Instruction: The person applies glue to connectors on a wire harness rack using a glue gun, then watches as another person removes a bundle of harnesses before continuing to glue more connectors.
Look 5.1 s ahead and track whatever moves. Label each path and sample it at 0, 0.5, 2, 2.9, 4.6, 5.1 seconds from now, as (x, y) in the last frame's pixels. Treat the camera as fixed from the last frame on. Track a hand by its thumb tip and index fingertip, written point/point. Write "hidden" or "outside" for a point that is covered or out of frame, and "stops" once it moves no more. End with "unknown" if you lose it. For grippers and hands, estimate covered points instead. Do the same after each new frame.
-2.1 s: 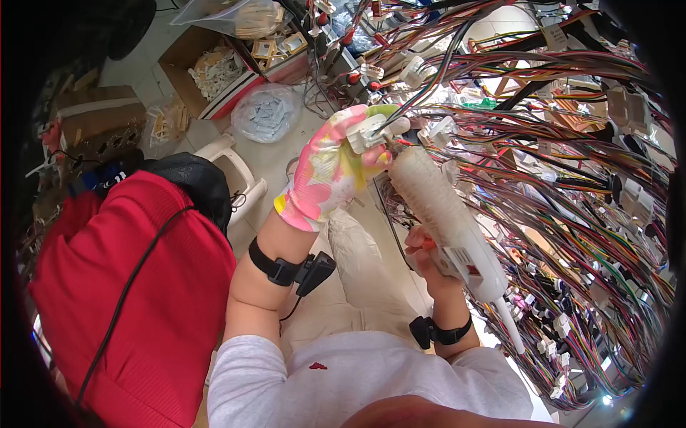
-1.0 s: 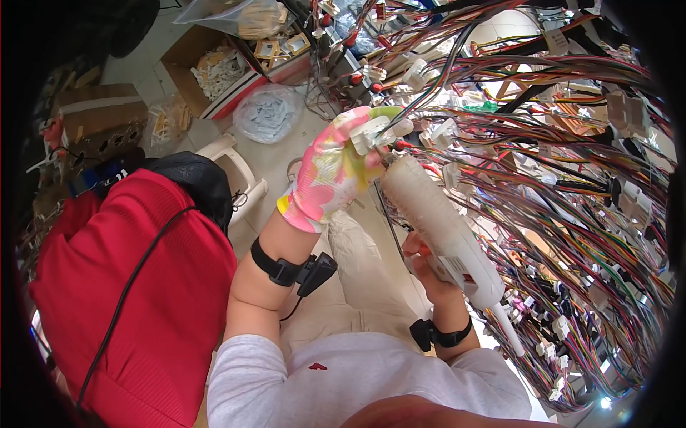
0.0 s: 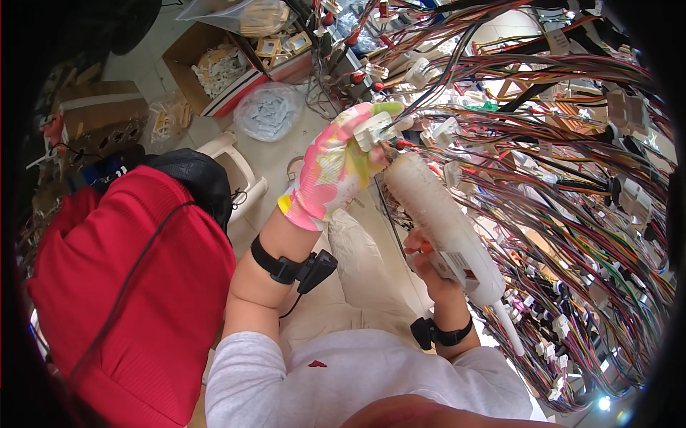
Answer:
white hot glue gun: (445, 230) (453, 227) (440, 214) (445, 174) (307, 35) (282, 80)
white wire harness connector: hidden hidden hidden hidden (175, 86) (205, 37)
left hand: (358, 113)/(386, 104) (357, 113)/(391, 106) (323, 69)/(334, 56) outside (143, 93)/(183, 50) (176, 45)/(205, 19)
right hand: (414, 257)/(418, 236) (419, 256)/(428, 230) (404, 253)/(413, 206) (398, 222)/(418, 156) (290, 106)/outside (264, 138)/outside

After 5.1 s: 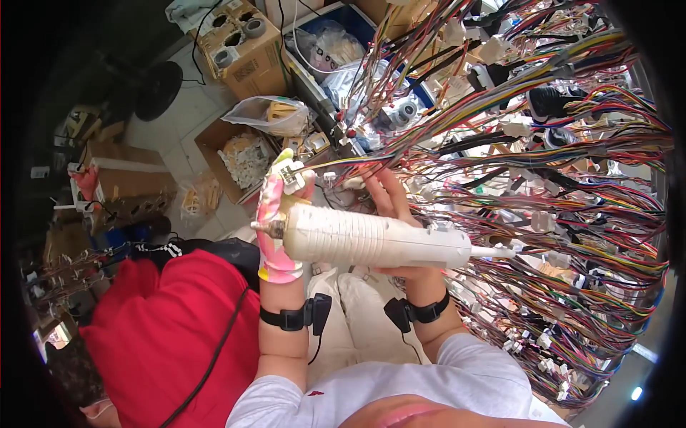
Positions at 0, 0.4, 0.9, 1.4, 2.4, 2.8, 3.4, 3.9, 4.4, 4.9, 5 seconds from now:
white hot glue gun: (375, 240) (374, 258) (435, 267) (431, 258) stops
white wire harness connector: (292, 177) (317, 176) (358, 182) (372, 189) (379, 194) (375, 192) stops
left hand: (271, 179)/(287, 158) (302, 176)/(311, 158) (345, 186)/(355, 168) (364, 196)/(372, 181) (371, 199)/(378, 179) (364, 197)/(373, 180) stops
right hand: (371, 269)/(373, 173) (374, 286)/(376, 203) (414, 305)/(421, 256) (413, 287)/(418, 254) (410, 282)/(414, 261) (409, 282)/(412, 267) (408, 284)/(413, 269) stops

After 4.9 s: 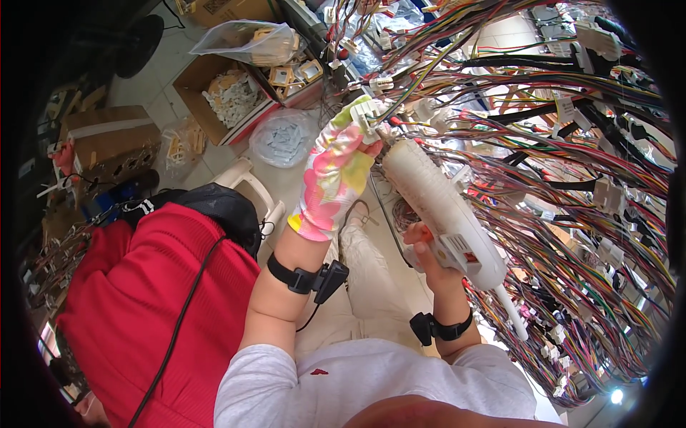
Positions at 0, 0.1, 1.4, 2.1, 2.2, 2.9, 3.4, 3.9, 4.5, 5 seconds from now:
white wire harness connector: (368, 119) (367, 119) (367, 119) (370, 120) (370, 120) (370, 133) stops
left hand: (349, 125)/(363, 104) (351, 126)/(363, 105) (353, 128)/(363, 104) (358, 131)/(362, 100) (360, 131)/(365, 100) (344, 120)/(374, 110) (346, 139)/(367, 112) (348, 123)/(366, 115) (353, 120)/(374, 113) (342, 128)/(365, 111)
right hand: (413, 245)/(420, 231) (412, 245)/(419, 231) (412, 249)/(422, 229) (411, 248)/(421, 231) (411, 248)/(421, 230) (423, 248)/(428, 214) (418, 248)/(422, 223) (421, 249)/(426, 225) (423, 246)/(429, 219) (419, 254)/(424, 224)

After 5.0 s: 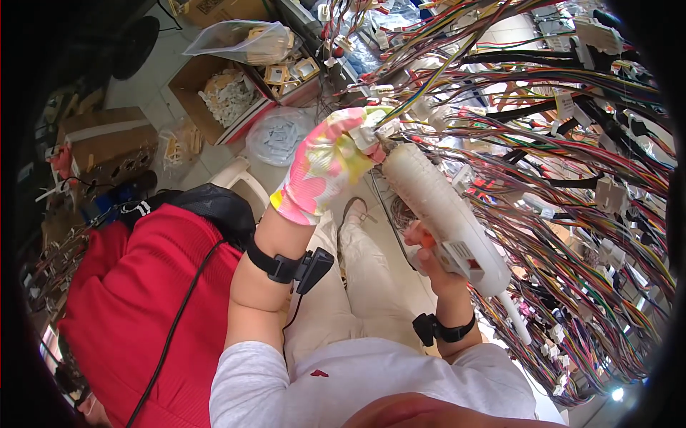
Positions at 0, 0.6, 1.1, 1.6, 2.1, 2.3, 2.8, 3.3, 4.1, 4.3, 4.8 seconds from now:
white hot glue gun: (446, 221) (453, 218) (454, 217) (453, 222) (448, 219) (450, 221) (460, 218) (468, 232) (505, 323) (515, 350) (520, 388)
white wire harness connector: (364, 137) (369, 136) (371, 137) (378, 138) (377, 138) (378, 138) (380, 128) (390, 55) hidden hidden hidden
left hand: (340, 128)/(363, 111) (357, 129)/(373, 111) (359, 113)/(374, 115) (355, 130)/(382, 115) (362, 136)/(372, 111) (358, 126)/(382, 108) (360, 119)/(386, 102) (358, 72)/(373, 55) (270, 180)/(286, 157) (340, 270)/(355, 218) (457, 337)/(469, 312)
right hand: (418, 253)/(422, 223) (423, 250)/(429, 223) (425, 247)/(431, 220) (423, 251)/(427, 223) (419, 250)/(424, 222) (421, 252)/(425, 223) (428, 248)/(434, 223) (442, 267)/(446, 224) (470, 366)/(476, 331) (476, 385)/(486, 354) (485, 407)/(500, 388)

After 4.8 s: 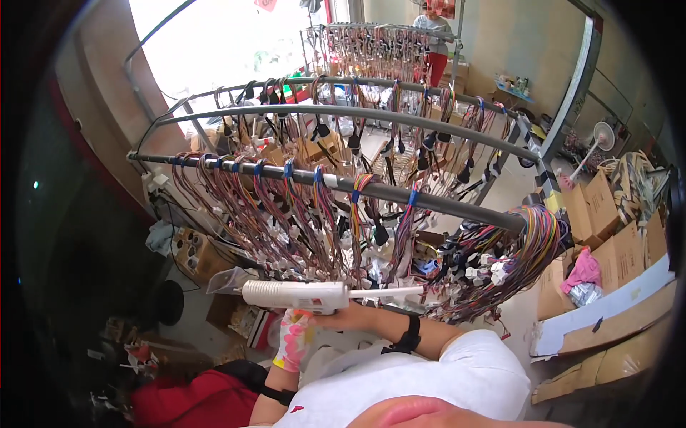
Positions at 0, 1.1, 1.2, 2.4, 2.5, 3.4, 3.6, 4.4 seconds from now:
white hot glue gun: (297, 295) (276, 274) (275, 272) (274, 275) (275, 273) (259, 271) (261, 273) (236, 265)
left hand: (307, 317)/(304, 304) (227, 300)/(237, 298) (230, 300)/(233, 298) (242, 308)/(240, 305) (241, 307)/(240, 305) (242, 308)/(243, 306) (243, 306)/(244, 304) (261, 306)/(261, 303)
right hand: (311, 325)/(300, 307) (283, 299)/(274, 282) (280, 295)/(276, 283) (280, 298)/(275, 282) (281, 298)/(275, 283) (269, 293)/(262, 278) (275, 303)/(270, 291) (244, 290)/(246, 280)

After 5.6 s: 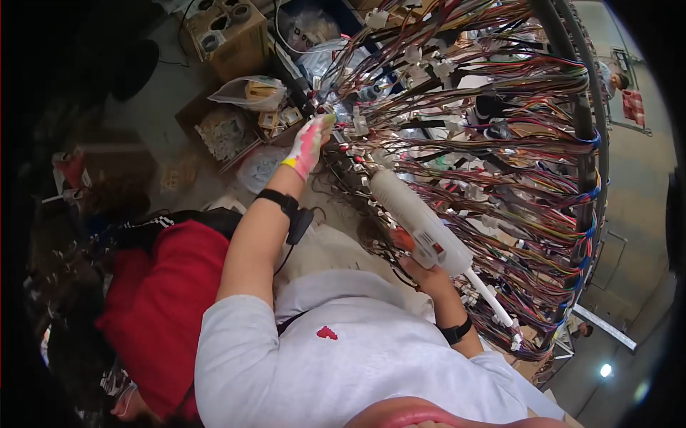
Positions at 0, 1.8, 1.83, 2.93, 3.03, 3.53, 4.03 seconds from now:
white hot glue gun: (421, 225) (398, 213) (403, 216) (419, 213) (416, 213) stops
left hand: (320, 119)/(328, 116) (296, 122)/(304, 114) (293, 124)/(299, 116) (311, 134)/(321, 130) (314, 135)/(325, 131) (312, 131)/(325, 128) (315, 129)/(327, 126)

